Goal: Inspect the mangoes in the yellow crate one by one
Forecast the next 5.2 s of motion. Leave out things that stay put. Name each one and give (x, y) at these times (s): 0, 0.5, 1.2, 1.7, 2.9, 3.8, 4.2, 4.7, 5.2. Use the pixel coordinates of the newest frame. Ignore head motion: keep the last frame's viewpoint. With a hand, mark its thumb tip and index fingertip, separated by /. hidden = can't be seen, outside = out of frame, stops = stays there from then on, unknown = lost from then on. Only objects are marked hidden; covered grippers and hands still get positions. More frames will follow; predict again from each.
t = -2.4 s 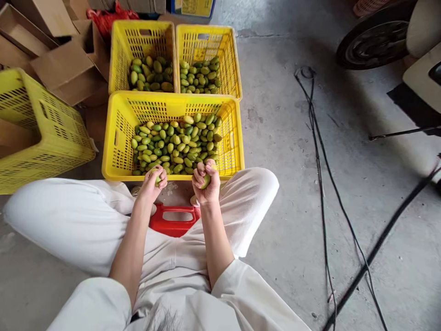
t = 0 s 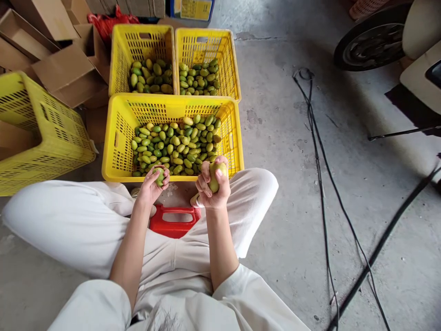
large yellow-green mango: (216, 176) (218, 171) (222, 174) (214, 180) (209, 174) (214, 172) (212, 177) (207, 171) (205, 177)
right hand: (218, 166)/(215, 164) (224, 169)/(223, 159) (237, 159)/(218, 162) (219, 168)/(217, 165) (215, 163)/(204, 161) (224, 159)/(211, 157) (219, 163)/(213, 165) (213, 167)/(212, 159) (213, 162)/(213, 162)

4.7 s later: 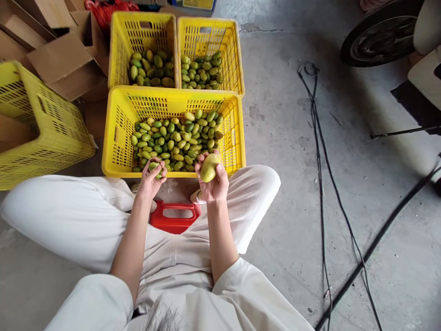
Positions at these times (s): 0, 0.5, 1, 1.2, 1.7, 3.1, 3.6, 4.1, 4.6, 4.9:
large yellow-green mango: (209, 167) (207, 173) (211, 168) (210, 168) (212, 169) (209, 173) (206, 167) (196, 171) (194, 165) (198, 165)
left hand: (163, 167)/(157, 162) (165, 170)/(161, 165) (166, 171)/(163, 167) (166, 171)/(163, 167) (165, 171)/(163, 167) (156, 164)/(153, 160) (150, 160)/(152, 161) (150, 161)/(152, 168) (149, 157)/(152, 161) (152, 160)/(150, 166)
right hand: (217, 163)/(215, 155) (217, 157)/(216, 158) (214, 161)/(212, 154) (213, 162)/(213, 148) (226, 158)/(218, 151) (213, 164)/(212, 158) (214, 162)/(214, 147) (205, 160)/(201, 153) (200, 159)/(198, 160) (204, 155)/(195, 149)

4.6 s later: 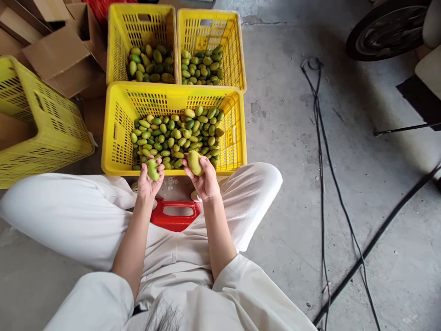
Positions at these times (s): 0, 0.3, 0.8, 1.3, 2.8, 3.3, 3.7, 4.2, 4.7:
small green mango: (152, 169) (152, 169) (157, 163) (157, 161) (148, 166) (155, 172) (153, 172) (167, 157) hidden
large yellow-green mango: (195, 163) (199, 163) (204, 163) (198, 164) (193, 171) (172, 137) hidden hidden hidden
left hand: (149, 155)/(152, 159) (152, 157)/(149, 164) (152, 157)/(155, 155) (154, 155)/(156, 156) (141, 155)/(148, 157) (150, 163)/(154, 165) (149, 164)/(153, 165) (165, 150)/(167, 147) (192, 32)/(196, 44)
right hand: (201, 156)/(198, 157) (204, 153)/(195, 147) (217, 152)/(207, 154) (203, 157)/(200, 155) (195, 164)/(192, 164) (173, 132)/(169, 128) (164, 70)/(156, 69) (192, 167)/(193, 158) (191, 165)/(192, 156)

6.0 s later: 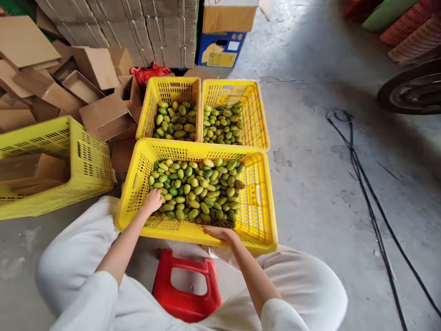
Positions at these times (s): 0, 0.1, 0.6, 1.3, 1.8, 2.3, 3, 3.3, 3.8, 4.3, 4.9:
pale yellow mango: hidden hidden hidden hidden hidden hidden (171, 194) (182, 199) (170, 223) (177, 236) (165, 236)
small green mango: hidden hidden hidden hidden hidden hidden hidden (216, 194) (227, 230) (231, 242) (225, 245)
left hand: (164, 197)/(165, 193) (158, 189)/(159, 181) (161, 184)/(160, 175) (166, 201)/(162, 190) (168, 199)/(170, 194) (169, 199)/(169, 194) (179, 196)/(173, 192) (180, 198)/(178, 196) (165, 216)/(169, 213) (173, 227)/(179, 225) (159, 224)/(167, 227)
right hand: (205, 229)/(202, 229) (206, 228)/(202, 230) (217, 193)/(216, 187) (215, 205)/(216, 200) (216, 203)/(218, 200) (216, 204)/(219, 199) (209, 201)/(214, 195) (210, 195)/(214, 190) (239, 227)/(228, 217) (240, 236)/(231, 231) (234, 240)/(226, 235)

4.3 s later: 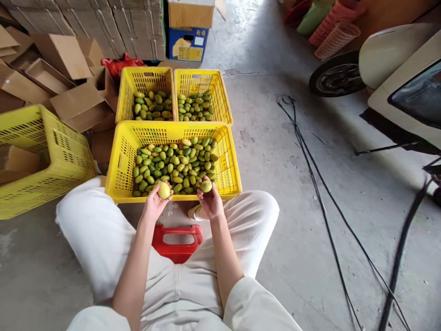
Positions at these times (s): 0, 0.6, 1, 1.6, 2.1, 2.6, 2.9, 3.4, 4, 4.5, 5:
pale yellow mango: (164, 190) (154, 194) (152, 194) (148, 186) (146, 188) (152, 188) (152, 194) (156, 188) (151, 186) (155, 194) (153, 202)
small green mango: (206, 187) (202, 190) (205, 192) (207, 190) (209, 194) (210, 195) (207, 194) (199, 193) (198, 191) (192, 193) (196, 197)
left hand: (159, 183)/(165, 182) (147, 184)/(155, 187) (147, 186)/(150, 188) (140, 180)/(150, 180) (140, 183)/(148, 180) (145, 184)/(151, 178) (152, 186)/(152, 182) (149, 185)/(152, 178) (146, 183)/(150, 183) (152, 186)/(158, 185) (153, 194)/(152, 193)
right hand: (211, 180)/(205, 179) (207, 184)/(202, 183) (209, 185)/(205, 186) (212, 184)/(208, 181) (214, 186)/(206, 188) (214, 185)/(207, 188) (211, 187)/(207, 188) (203, 191)/(203, 182) (200, 183)/(200, 185) (195, 187)/(195, 186) (196, 191)/(199, 187)

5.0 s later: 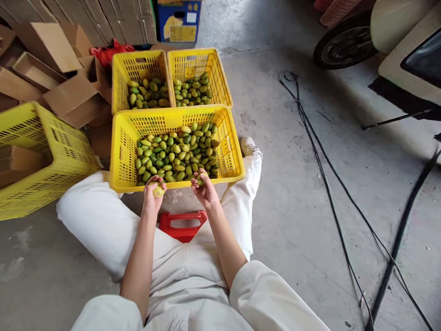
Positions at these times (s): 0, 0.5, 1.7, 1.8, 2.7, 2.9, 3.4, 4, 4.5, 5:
pale yellow mango: (158, 188) (167, 181) (156, 185) (154, 188) (171, 186) (168, 187) (166, 179) (160, 186) (164, 183) (159, 182)
left hand: (157, 181)/(155, 180) (164, 176)/(167, 172) (150, 174)/(156, 177) (149, 175)/(154, 179) (168, 178)/(171, 178) (172, 182)/(170, 180) (162, 175)/(166, 174) (157, 175)/(160, 179) (159, 176)/(162, 178) (149, 173)/(163, 179)
right hand: (199, 175)/(202, 170) (198, 175)/(200, 173) (199, 177)/(197, 170) (199, 178)/(198, 172) (197, 176)/(195, 170) (201, 174)/(200, 168) (202, 173)/(199, 172) (203, 171)/(195, 176) (202, 172)/(198, 173) (204, 171)/(200, 169)

